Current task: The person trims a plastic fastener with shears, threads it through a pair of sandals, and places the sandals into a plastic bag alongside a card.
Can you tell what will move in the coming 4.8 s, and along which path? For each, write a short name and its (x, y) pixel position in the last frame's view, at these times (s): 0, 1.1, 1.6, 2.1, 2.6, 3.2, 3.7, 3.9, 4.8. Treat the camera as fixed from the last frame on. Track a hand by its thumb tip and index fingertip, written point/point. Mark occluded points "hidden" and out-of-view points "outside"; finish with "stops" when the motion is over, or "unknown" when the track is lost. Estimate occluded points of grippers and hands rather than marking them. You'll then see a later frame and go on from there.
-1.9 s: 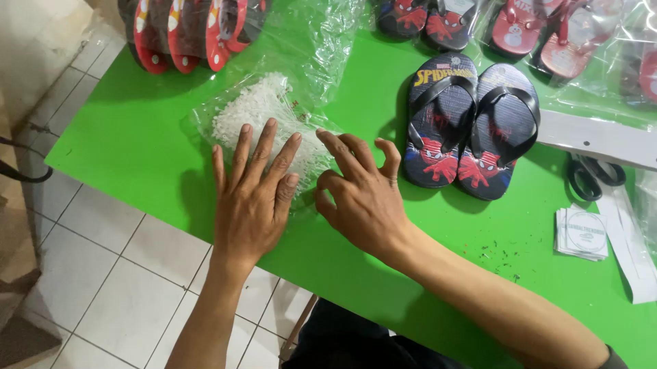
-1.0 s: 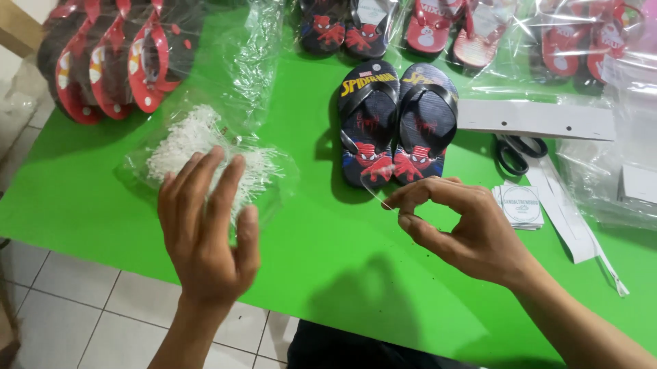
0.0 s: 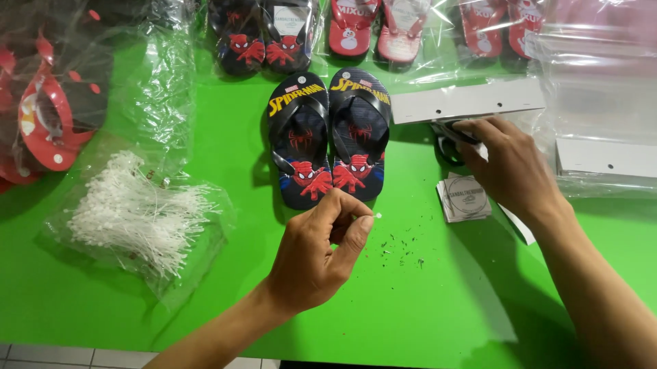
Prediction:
thin white plastic loop fastener: (370, 216) (359, 220) (366, 221) (365, 223) (364, 219) (371, 243) (369, 257) (371, 257) (369, 239)
black-handled scissors: (450, 136) (416, 255) (409, 256) (409, 258) (416, 250) (420, 258) (417, 266) (417, 265) (418, 260)
left hand: (367, 221)/(364, 225) (358, 223)/(353, 220) (362, 228)/(358, 223) (363, 226)/(359, 226) (360, 222)/(357, 218) (366, 241)/(368, 241) (365, 250)/(371, 258) (369, 250)/(372, 257) (364, 237)/(361, 236)
right hand: (461, 147)/(454, 125) (398, 282)/(411, 238) (393, 269)/(404, 242) (393, 268)/(406, 242) (398, 267)/(410, 239) (410, 271)/(412, 240) (410, 275)/(409, 248) (407, 274)/(411, 246) (406, 269)/(410, 246)

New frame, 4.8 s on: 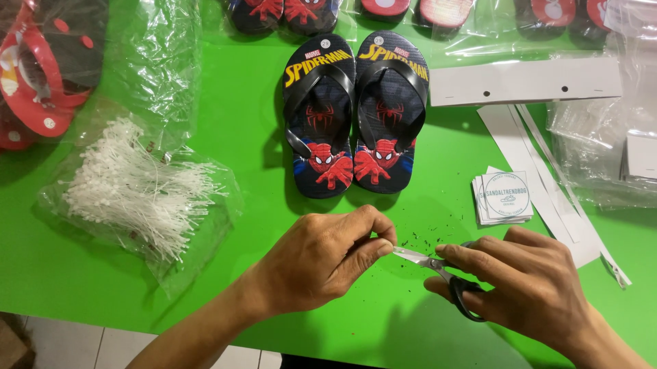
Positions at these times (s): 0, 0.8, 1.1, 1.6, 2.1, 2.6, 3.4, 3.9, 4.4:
thin white plastic loop fastener: (394, 248) (398, 245) (398, 243) (395, 238) (396, 238) (395, 237) (392, 234) (390, 236) (389, 247)
left hand: (389, 246)/(385, 242) (392, 244)/(392, 240) (393, 242)/(391, 238) (390, 238)/(384, 234) (390, 240)/(384, 239) (389, 240)/(383, 238) (385, 233)/(382, 235) (384, 234)/(379, 238) (383, 245)/(377, 247)
right hand: (431, 280)/(439, 255) (436, 283)/(447, 261) (426, 288)/(448, 256) (424, 291)/(446, 251) (422, 283)/(444, 260) (422, 288)/(444, 257) (424, 277)/(446, 251) (426, 264)/(449, 246) (433, 270)/(445, 249)

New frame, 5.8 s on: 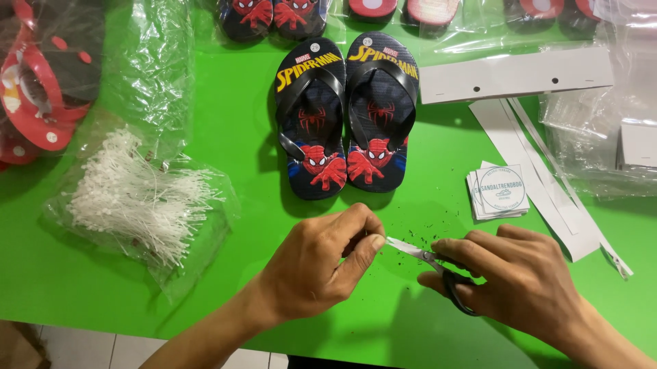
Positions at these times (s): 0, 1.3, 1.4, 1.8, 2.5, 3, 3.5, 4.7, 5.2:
thin white plastic loop fastener: (385, 238) (382, 234) (382, 235) (385, 237) (386, 241) (389, 242) (391, 244) (422, 265) (404, 243)
black-handled scissors: (439, 265) (440, 260) (437, 261) (437, 264) (440, 268) (441, 270) (441, 273) (462, 258) (437, 261)
left hand: (380, 239)/(371, 244) (377, 232)/(372, 239) (376, 231)/(373, 239) (380, 235)/(372, 240) (383, 238)/(376, 239) (385, 238)/(378, 241) (387, 241)/(379, 245) (420, 256)/(421, 257) (404, 245)/(403, 248)
right hand: (424, 278)/(438, 252) (420, 284)/(437, 251) (418, 287)/(434, 251) (421, 278)/(436, 249) (423, 286)/(433, 255) (422, 293)/(433, 259) (423, 294)/(436, 263) (429, 270)/(441, 244) (409, 287)/(432, 242)

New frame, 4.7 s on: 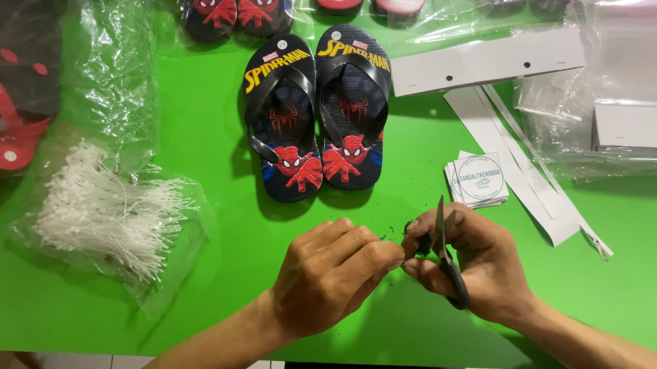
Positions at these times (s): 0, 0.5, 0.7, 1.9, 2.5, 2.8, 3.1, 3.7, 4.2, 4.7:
thin white plastic loop fastener: (401, 262) (380, 242) (375, 245) (377, 248) (396, 256) (402, 252) (378, 212) (381, 216) (370, 223) (372, 226)
black-handled scissors: (442, 252) (418, 256) (411, 259) (415, 261) (452, 247) (447, 253) (466, 248) (445, 271) (426, 253) (426, 259)
left hand: (396, 255)/(398, 255) (380, 245)/(379, 247) (375, 249)/(375, 246) (374, 249)/(380, 248) (392, 252)/(385, 250) (399, 252)/(387, 250) (388, 261)/(352, 228) (401, 252)/(399, 251) (371, 245)/(375, 249) (371, 244)/(368, 252)
right hand: (410, 266)/(420, 240) (391, 285)/(411, 238) (383, 279)/(407, 239) (384, 282)/(409, 246) (413, 264)/(419, 233) (408, 257)/(418, 239) (424, 248)/(437, 226) (406, 264)/(424, 249) (424, 252)/(416, 235) (429, 254)/(420, 238)

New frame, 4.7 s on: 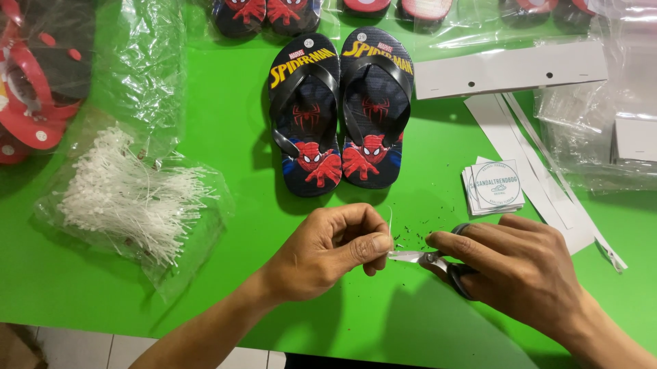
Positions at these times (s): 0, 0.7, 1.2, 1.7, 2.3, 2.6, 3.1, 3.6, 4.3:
thin white plastic loop fastener: (390, 225) (389, 234) (389, 245) (389, 255) (386, 250) stops
black-handled scissors: (439, 261) (437, 258) (432, 267) (426, 269) (426, 269) (428, 272) (426, 271) (423, 269) (421, 265)
left hand: (389, 243)/(384, 251) (386, 243)/(374, 254) (386, 252)/(373, 262) (385, 260)/(372, 273) (382, 256)/(370, 269) (382, 254)/(372, 268) (380, 256)/(370, 270) stops
right hand: (442, 257)/(434, 240) (440, 257)/(437, 242) (429, 266)/(431, 249) (429, 265)/(428, 247) (424, 264)/(427, 248) (419, 272)/(425, 256) (415, 269)/(427, 256) (422, 263)/(427, 251) (422, 262)/(428, 252)

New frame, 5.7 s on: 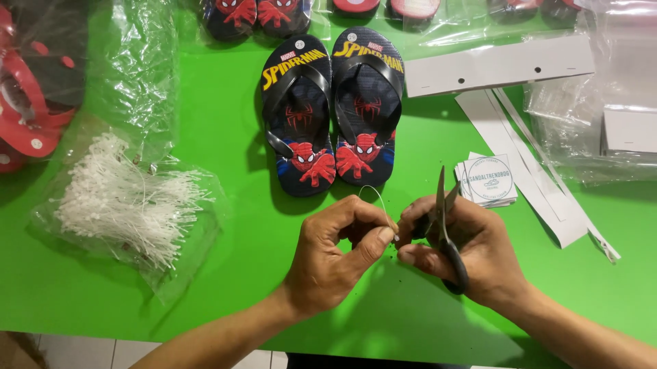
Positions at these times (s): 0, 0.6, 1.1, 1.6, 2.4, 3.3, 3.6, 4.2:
thin white plastic loop fastener: (381, 201) (383, 230) (385, 247) (380, 228) (389, 238) (383, 234) (377, 229) (372, 237)
black-handled scissors: (441, 234) (435, 226) (436, 272) (423, 241) (419, 249) stops
left hand: (390, 232)/(391, 236) (363, 239)/(340, 205) (405, 254)/(401, 253) (382, 235)/(380, 233) (386, 246)/(389, 242) (385, 244)/(382, 239) (378, 240)/(378, 239) (377, 242)/(378, 248)
right hand: (404, 256)/(407, 223) (423, 230)/(422, 210) (429, 244)/(415, 246) (399, 236)/(419, 225) (407, 241)/(415, 233) (406, 239)/(422, 241) (397, 243)/(422, 241) (415, 240)/(421, 240)

